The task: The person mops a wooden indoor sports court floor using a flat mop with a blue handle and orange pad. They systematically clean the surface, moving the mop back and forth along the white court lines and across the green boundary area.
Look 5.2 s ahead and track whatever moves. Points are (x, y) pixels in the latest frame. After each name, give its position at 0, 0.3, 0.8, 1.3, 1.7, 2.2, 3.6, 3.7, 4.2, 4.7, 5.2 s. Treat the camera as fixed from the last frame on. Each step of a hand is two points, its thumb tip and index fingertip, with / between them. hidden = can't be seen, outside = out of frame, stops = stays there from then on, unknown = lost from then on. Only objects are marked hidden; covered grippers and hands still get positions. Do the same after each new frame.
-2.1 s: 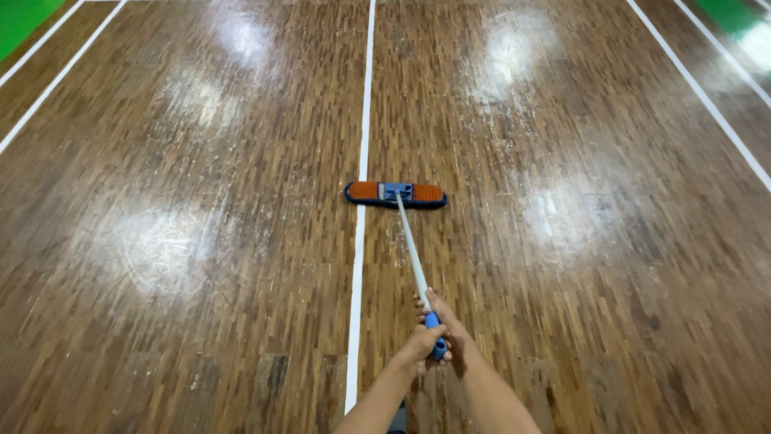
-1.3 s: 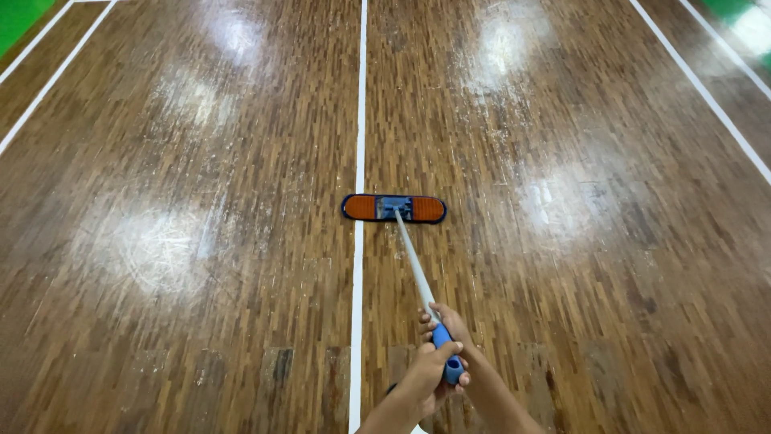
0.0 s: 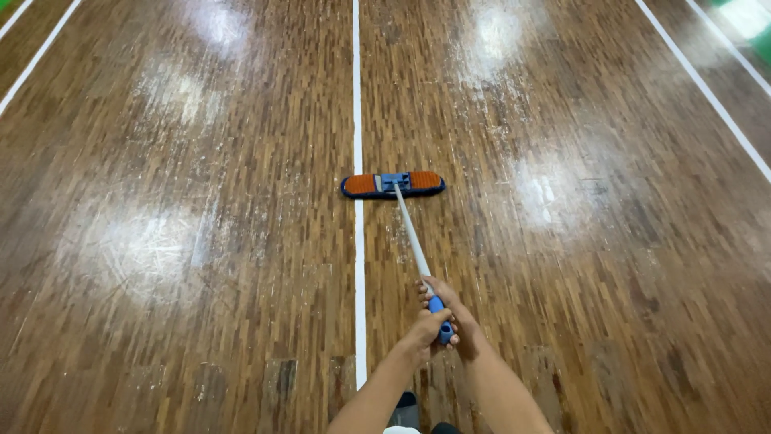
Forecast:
flat mop with orange pad: (404, 211) (401, 216) (411, 230) (411, 186) (406, 152) (404, 147) (412, 146) (413, 143) (410, 121) (397, 106) (400, 110)
left hand: (453, 317)/(453, 321) (453, 334)/(452, 338) (467, 348)/(465, 350) (455, 300)/(454, 302) (448, 255)/(448, 259) (445, 247)/(445, 250) (465, 234)/(464, 235) (464, 230)/(465, 231) (459, 217)/(459, 220) (437, 178)/(439, 182) (436, 183)/(435, 185)
right hand: (419, 274)/(419, 281) (422, 288)/(418, 295) (433, 296)/(427, 306) (426, 257)/(419, 266) (422, 223)/(418, 231) (422, 220)/(415, 228) (426, 216)/(433, 223) (425, 213)/(433, 220) (440, 181)/(427, 189) (407, 167)/(413, 173) (406, 178)/(412, 182)

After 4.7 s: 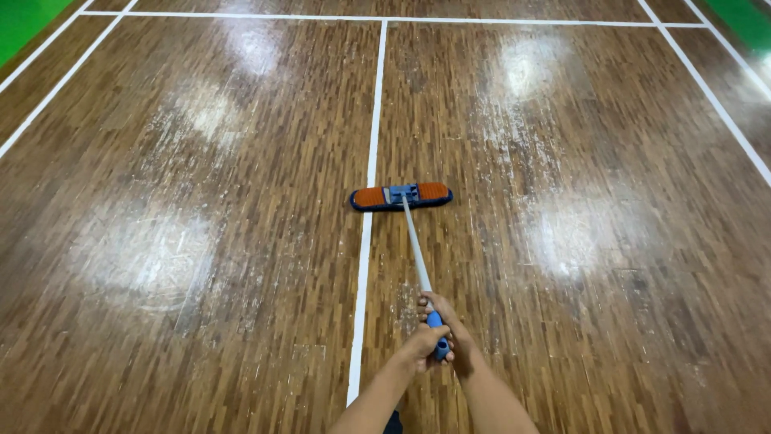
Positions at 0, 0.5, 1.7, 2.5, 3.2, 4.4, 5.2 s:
flat mop with orange pad: (410, 224) (411, 241) (409, 212) (408, 234) (418, 251) (400, 203) (407, 182)
left hand: (449, 332)/(451, 339) (446, 363)/(445, 366) (446, 319)/(446, 322) (447, 363)/(446, 368) (466, 391)/(462, 395) (429, 301)/(430, 306) (433, 287)/(434, 289)
right hand: (416, 291)/(422, 299) (412, 312)/(418, 319) (428, 282)/(418, 283) (419, 309)/(422, 319) (430, 328)/(432, 339) (412, 268)/(413, 277) (415, 252)/(414, 263)

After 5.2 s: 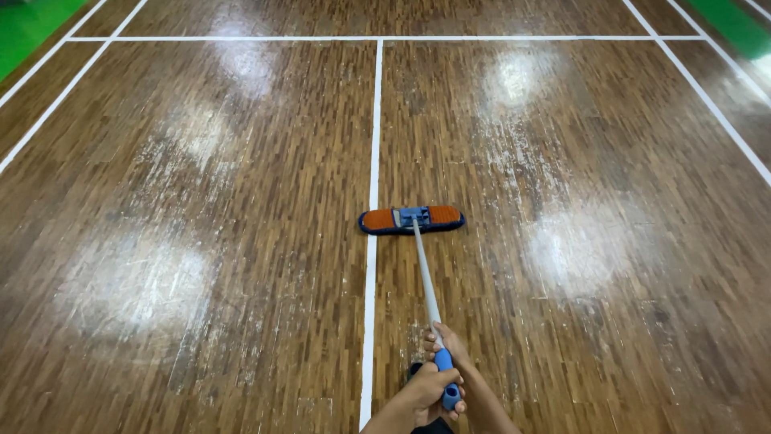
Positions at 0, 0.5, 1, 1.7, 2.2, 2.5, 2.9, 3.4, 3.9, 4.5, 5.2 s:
flat mop with orange pad: (420, 247) (420, 201) (420, 217) (419, 227) (422, 193) (423, 175) (428, 178) (436, 184) (430, 171) (419, 136) (420, 136)
left hand: (459, 380)/(460, 383) (453, 311)/(452, 315) (458, 330)/(456, 333) (461, 353)/(457, 360) (454, 297)/(452, 301) (456, 269)/(456, 272) (467, 282)/(465, 288) (482, 278)/(484, 293) (472, 265)/(467, 274) (451, 222)/(447, 228) (455, 214)/(453, 220)
right hand: (431, 320)/(431, 334) (427, 265)/(426, 277) (432, 286)/(429, 297) (436, 305)/(429, 314) (432, 262)/(426, 271) (435, 241)/(427, 251) (438, 258)/(435, 266) (444, 264)/(446, 267) (438, 254)/(442, 259) (425, 208)/(429, 212) (429, 213)/(432, 216)

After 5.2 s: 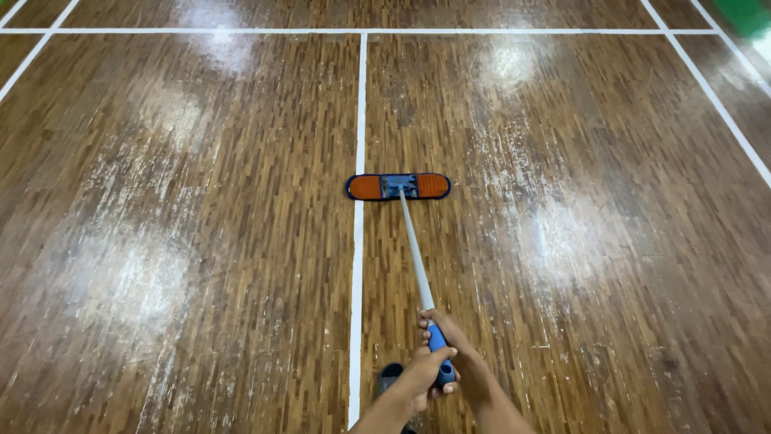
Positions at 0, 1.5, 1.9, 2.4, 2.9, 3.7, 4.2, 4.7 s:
flat mop with orange pad: (408, 219) (399, 163) (398, 176) (398, 165) (400, 132) (400, 126) (401, 135) (401, 111)
left hand: (454, 349)/(451, 356) (432, 265)/(432, 269) (439, 282)/(433, 285) (436, 267)/(431, 269) (437, 233)/(435, 235) (434, 218)/(432, 221) (440, 227)/(436, 232) (431, 194)/(428, 196)
right hand: (420, 311)/(425, 316) (405, 237)/(410, 244) (411, 257)/(415, 260) (408, 243)/(414, 249) (419, 201)/(413, 206) (412, 202)/(411, 209) (416, 210)/(415, 217) (409, 179)/(411, 187)

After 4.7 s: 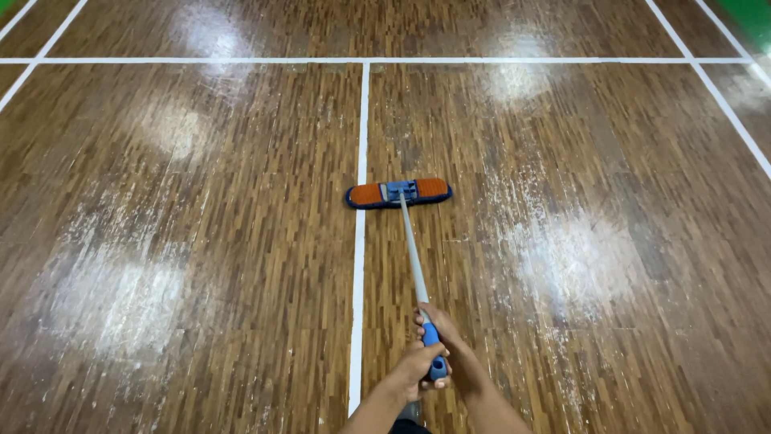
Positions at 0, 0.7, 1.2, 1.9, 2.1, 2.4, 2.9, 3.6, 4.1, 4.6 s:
flat mop with orange pad: (408, 224) (408, 193) (411, 207) (406, 171) (405, 159) (401, 146) (404, 154) (408, 164) (401, 134) (393, 122)
left hand: (446, 354)/(442, 354) (445, 308)/(443, 312) (460, 319)/(466, 338) (447, 275)/(443, 280) (437, 261)/(435, 264) (431, 242)/(429, 245) (440, 255)/(439, 257) (443, 275)/(439, 280) (434, 223)/(430, 225) (421, 211)/(422, 214)
right hand: (417, 302)/(419, 311) (418, 270)/(418, 277) (428, 289)/(429, 295) (418, 246)/(421, 258) (413, 231)/(415, 241) (409, 216)/(409, 225) (414, 228)/(416, 238) (423, 248)/(417, 243) (408, 195)/(410, 205) (403, 185)/(401, 194)

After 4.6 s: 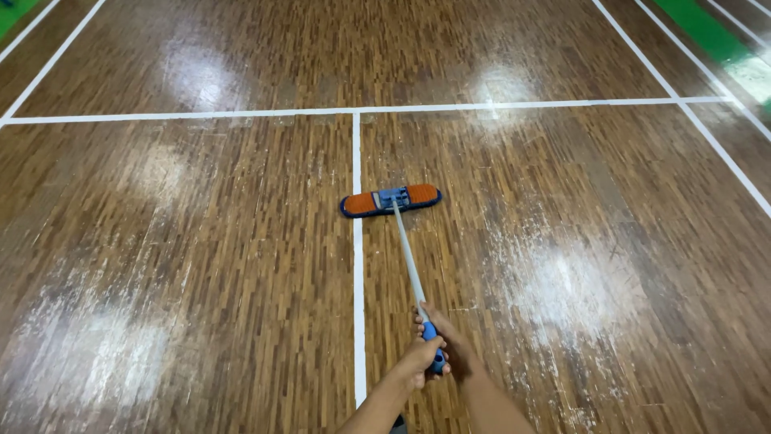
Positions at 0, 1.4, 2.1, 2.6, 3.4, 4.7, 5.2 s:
flat mop with orange pad: (401, 229) (396, 213) (397, 172) (397, 198) (397, 177) (407, 161) (402, 156)
left hand: (442, 342)/(443, 346) (438, 322)/(435, 325) (432, 269)/(431, 272) (437, 305)/(432, 312) (435, 271)/(428, 272) (448, 242)/(444, 245) (446, 235)/(442, 239)
right hand: (416, 300)/(414, 309) (415, 294)/(409, 288) (411, 230)/(410, 241) (413, 274)/(408, 285) (412, 244)/(404, 256) (422, 224)/(416, 234) (419, 219)/(415, 229)

